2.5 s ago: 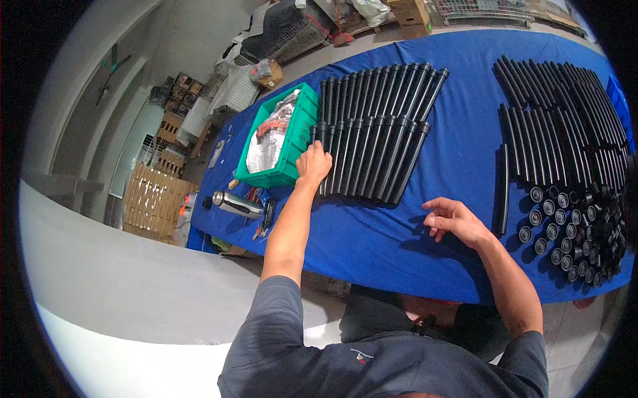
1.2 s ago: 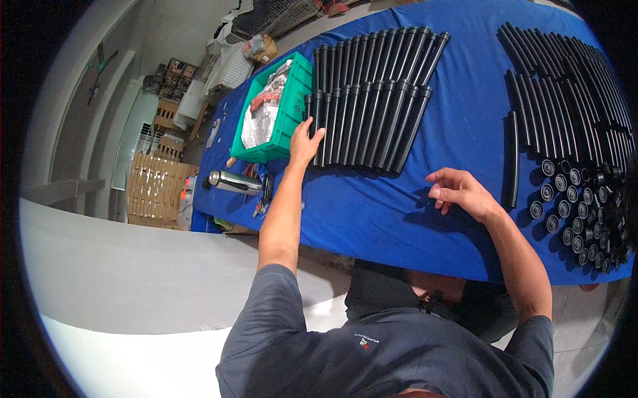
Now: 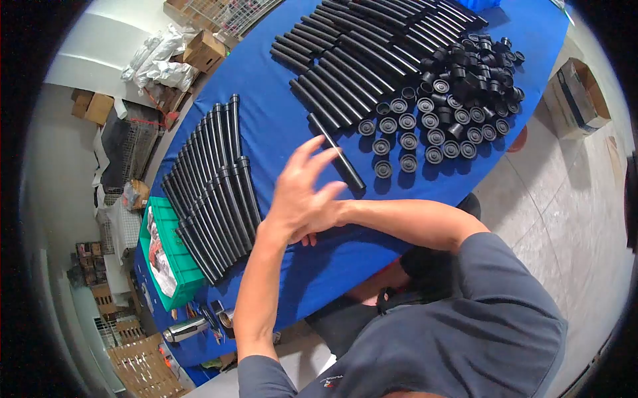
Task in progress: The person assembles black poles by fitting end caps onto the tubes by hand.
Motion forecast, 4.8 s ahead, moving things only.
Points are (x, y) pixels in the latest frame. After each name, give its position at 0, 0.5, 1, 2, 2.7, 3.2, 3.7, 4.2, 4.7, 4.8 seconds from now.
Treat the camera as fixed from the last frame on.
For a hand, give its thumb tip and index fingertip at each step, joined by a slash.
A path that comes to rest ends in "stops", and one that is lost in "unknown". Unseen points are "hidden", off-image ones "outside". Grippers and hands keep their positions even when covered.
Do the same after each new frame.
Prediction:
black end cap: (383, 169) (383, 169) (383, 169) (383, 169) (394, 163) (394, 163) (395, 163) (392, 165) (291, 160) (291, 160)
black end cap: (381, 146) (381, 146) (381, 146) (392, 144) (392, 142) (390, 143) (390, 144) (387, 144) (283, 152) (283, 151)
black end cap: (367, 127) hidden hidden hidden (377, 142) (377, 143) (336, 146) (301, 150) (272, 153) (273, 153)
left hand: (337, 186)/(334, 150) (389, 185)/(386, 139) (384, 181)/(390, 138) (386, 176)/(382, 132) (390, 176)/(400, 149) (389, 176)/(400, 150) (392, 176)/(402, 150) (390, 178)/(398, 154) (295, 169)/(287, 148) (297, 171)/(289, 147)

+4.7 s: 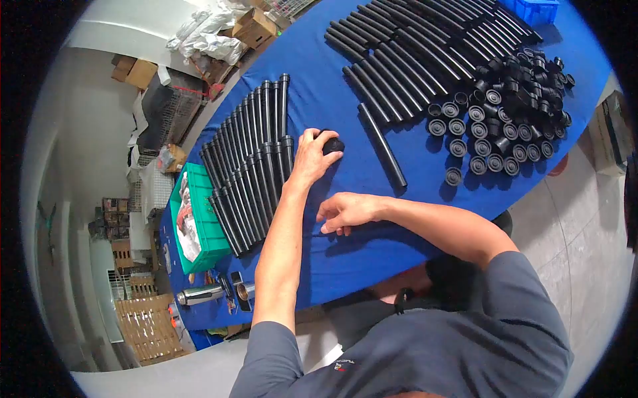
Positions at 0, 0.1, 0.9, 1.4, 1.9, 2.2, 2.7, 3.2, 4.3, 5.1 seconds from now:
black tube: (383, 145) (383, 145) (369, 146) (289, 243) (313, 240) (312, 239) (279, 244) (306, 247) (306, 242) (288, 247)
left hand: (339, 156)/(334, 134) (341, 158)/(336, 134) (403, 167)/(395, 156) (312, 232)/(309, 228) (315, 254)/(294, 237) (316, 249)/(304, 240) (298, 253)/(288, 244) (290, 255)/(303, 252) (302, 251)/(313, 237) (314, 249)/(301, 234)
right hand: (324, 233)/(322, 224) (323, 232)/(321, 223) (330, 227)/(330, 226) (327, 237)/(304, 223) (335, 246)/(312, 237) (333, 241)/(308, 234) (333, 251)/(309, 230) (333, 246)/(308, 240) (329, 246)/(310, 238) (341, 171)/(327, 151)

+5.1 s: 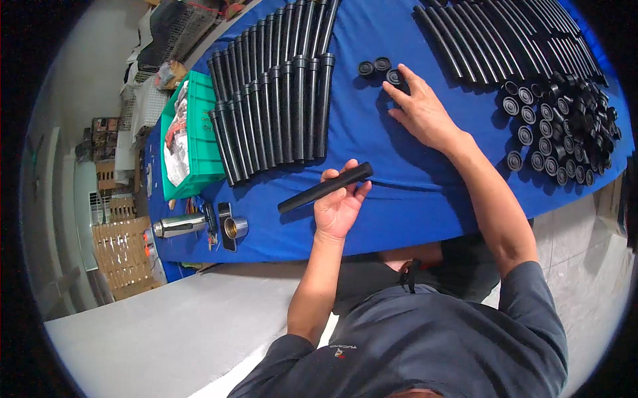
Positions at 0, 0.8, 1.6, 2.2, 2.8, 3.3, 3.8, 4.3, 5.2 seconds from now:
black tube: (326, 188) (322, 188) (339, 210) (307, 190) (305, 189) (305, 188) (303, 188) (314, 187) (318, 185)
black end cap: (395, 78) (373, 119) (373, 119) (376, 117) (361, 162) (361, 166) (357, 168) (367, 164) (373, 164)
left hand: (343, 194)/(331, 172) (337, 196)/(328, 173) (330, 218)/(341, 194) (328, 187)/(328, 169) (325, 181)/(322, 168) (330, 179)/(328, 169) (327, 179)/(329, 168) (306, 193)/(306, 177) (313, 191)/(308, 177)
right hand: (394, 110)/(386, 82) (377, 173)/(352, 153) (370, 212)/(350, 200) (388, 135)/(366, 123) (362, 175)/(356, 156) (362, 180)/(351, 159) (358, 180)/(347, 160) (363, 180)/(358, 160) (360, 182)/(361, 165)

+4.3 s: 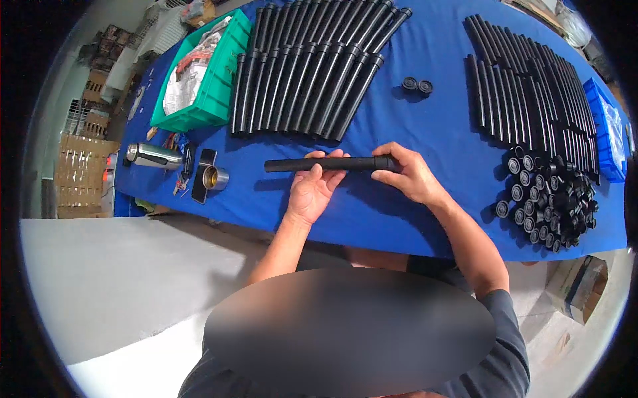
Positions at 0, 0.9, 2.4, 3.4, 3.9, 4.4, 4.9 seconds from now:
black tube: (327, 164) (330, 164) (331, 167) (335, 165) (341, 164) (336, 167) (334, 166)
left hand: (317, 167)/(322, 152) (324, 167)/(324, 153) (330, 173)/(331, 157) (322, 170)/(330, 154) (317, 166)/(329, 153) stops

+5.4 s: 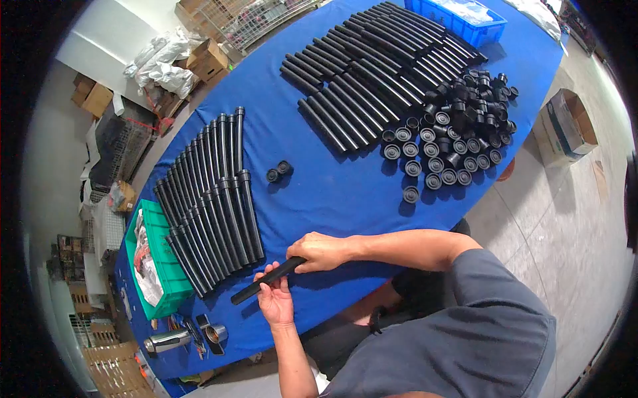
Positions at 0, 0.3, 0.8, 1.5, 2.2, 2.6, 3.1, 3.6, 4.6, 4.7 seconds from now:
right hand: (300, 271)/(295, 261) (299, 269)/(294, 260) (297, 271)/(291, 260) (300, 276)/(298, 268) (297, 275)/(287, 260) (298, 273)/(293, 263) (297, 274)/(292, 262) (296, 272)/(293, 261) (300, 276)/(293, 266) (292, 270)/(280, 257)

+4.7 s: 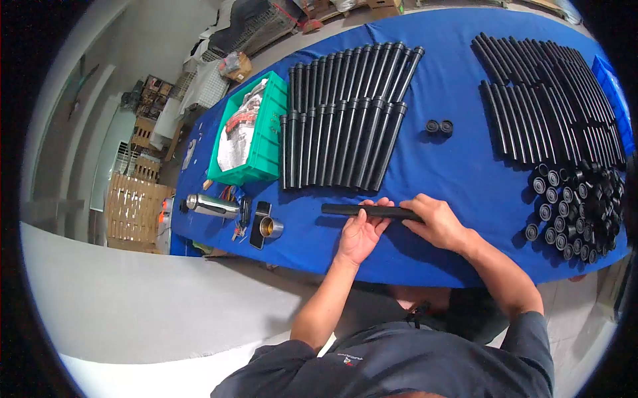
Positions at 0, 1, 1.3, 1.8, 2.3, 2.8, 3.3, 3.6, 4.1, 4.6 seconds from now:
right hand: (405, 222)/(404, 203) (407, 222)/(406, 205) (405, 216)/(407, 200) (409, 221)/(409, 209) (409, 225)/(409, 214) (405, 216)/(408, 199) (407, 230)/(407, 219) (406, 219)/(410, 213) (406, 214)/(409, 198) (409, 221)/(410, 207)

